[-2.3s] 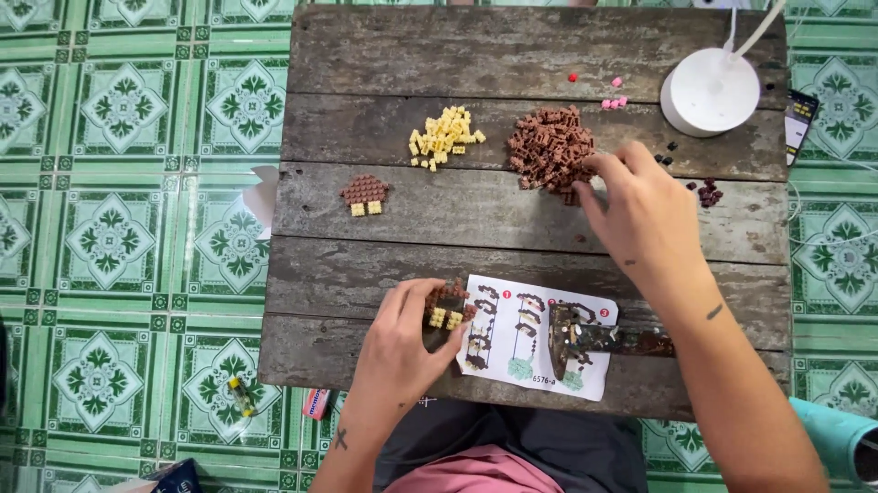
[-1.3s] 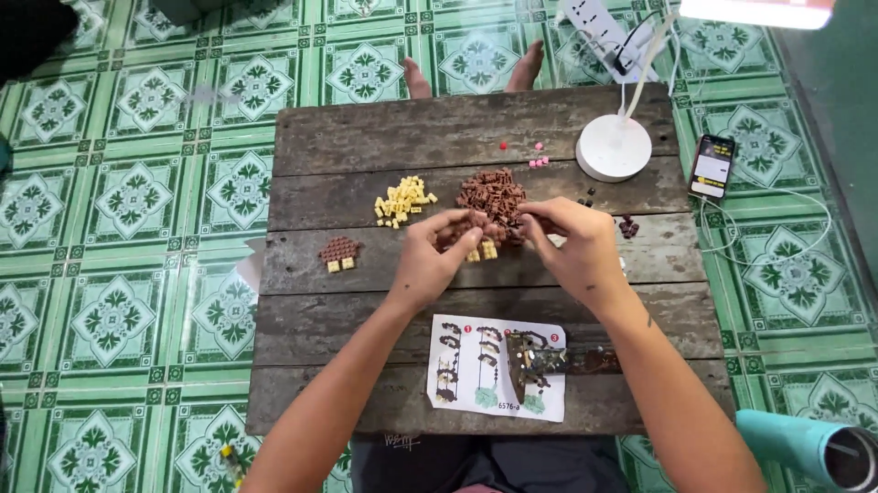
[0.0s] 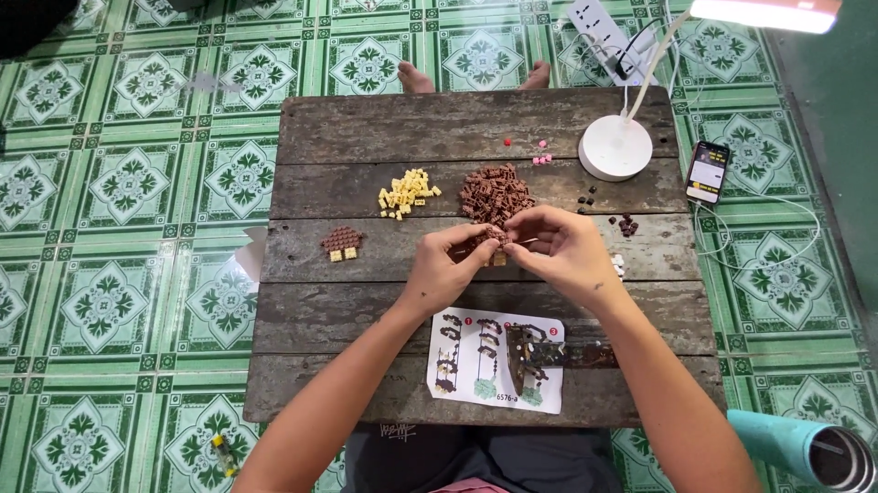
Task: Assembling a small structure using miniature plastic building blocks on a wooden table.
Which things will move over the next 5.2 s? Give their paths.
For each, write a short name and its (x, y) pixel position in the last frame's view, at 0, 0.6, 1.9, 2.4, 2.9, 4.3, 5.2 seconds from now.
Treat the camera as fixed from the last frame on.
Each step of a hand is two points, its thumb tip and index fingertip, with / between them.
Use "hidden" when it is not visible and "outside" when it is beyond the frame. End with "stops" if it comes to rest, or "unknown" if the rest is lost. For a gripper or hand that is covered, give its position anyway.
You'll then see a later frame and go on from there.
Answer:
flat brown block plate with two yellow feet: (342, 244) (342, 244) (342, 244) (342, 244) (342, 244) (472, 217) (488, 233)
left hand: (495, 239)/(491, 225) (500, 240)/(499, 227) (496, 235)/(497, 227) (496, 234)/(501, 229) (501, 238)/(502, 233) (478, 232)/(479, 191) (488, 265)/(495, 206)
right hand: (506, 250)/(507, 221) (508, 251)/(506, 228) (504, 250)/(506, 236) (507, 250)/(508, 232) (508, 251)/(510, 239) (514, 249)/(513, 226) (518, 236)/(515, 226)

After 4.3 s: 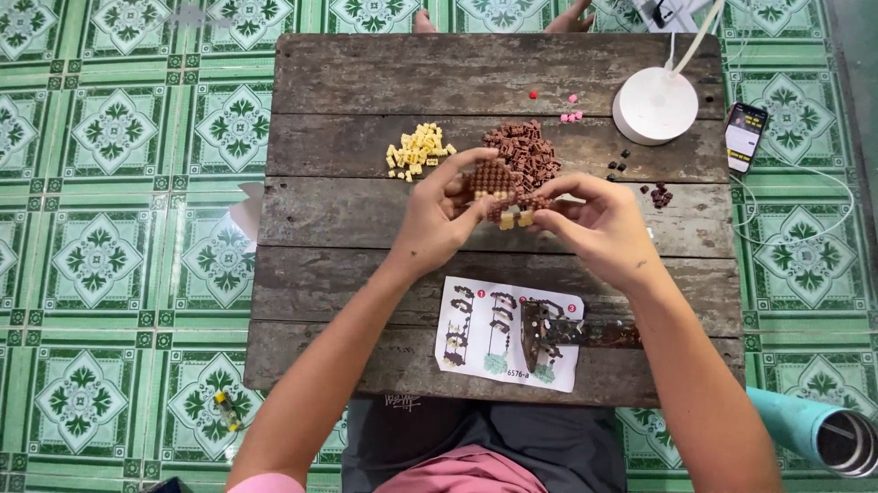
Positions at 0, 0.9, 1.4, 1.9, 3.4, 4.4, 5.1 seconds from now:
flat brown block plate with two yellow feet: (491, 179) (509, 198) (510, 204) (509, 203) (515, 207) (504, 218) (503, 207)
left hand: (494, 196)/(499, 149) (504, 233)/(515, 167) (508, 222)/(520, 161) (507, 221)/(515, 169) (508, 216)/(511, 190) (505, 218)/(510, 204) (504, 218)/(511, 192)
right hand: (534, 216)/(534, 190) (539, 202)/(536, 191) (537, 210)/(534, 199) (534, 213)/(535, 185) (531, 217)/(531, 192) (518, 220)/(516, 209) (523, 211)/(519, 196)

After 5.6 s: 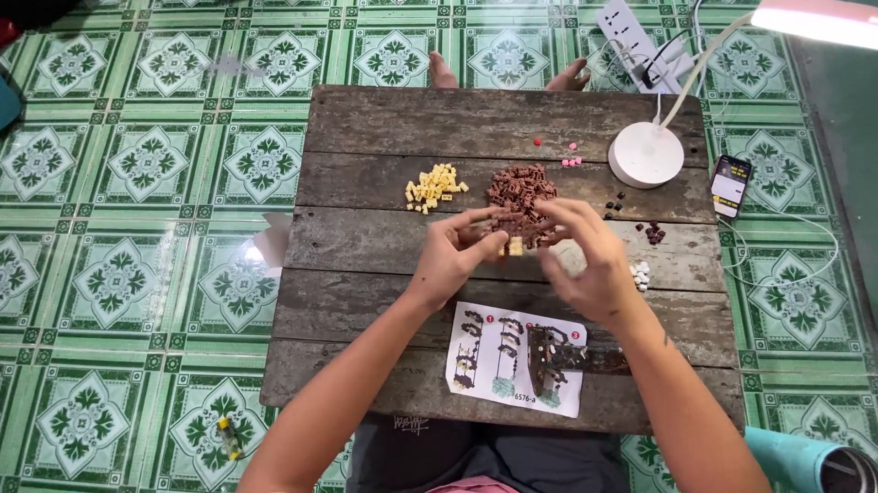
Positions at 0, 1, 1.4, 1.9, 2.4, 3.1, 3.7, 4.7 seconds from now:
brown and yellow block assembly: (519, 233) (527, 245) (527, 246) (437, 236) (406, 235) (406, 235) (406, 235) (429, 251)
flat brown block plate with two yellow feet: (519, 230) (527, 245) (527, 246) (437, 235) (406, 234) (406, 234) (406, 234) (429, 251)
left hand: (508, 235)/(507, 210) (517, 250)/(523, 231) (515, 250)/(521, 236) (426, 245)/(438, 234) (395, 259)/(398, 231) (341, 246)/(355, 257) (383, 235)/(394, 242) (493, 267)/(507, 259)
right hand: (542, 245)/(536, 203) (531, 247)/(535, 236) (532, 249)/(534, 239) (550, 309)/(538, 276) (518, 380)/(533, 327) (605, 340)/(590, 352) (587, 320)/(582, 326) (547, 255)/(546, 248)

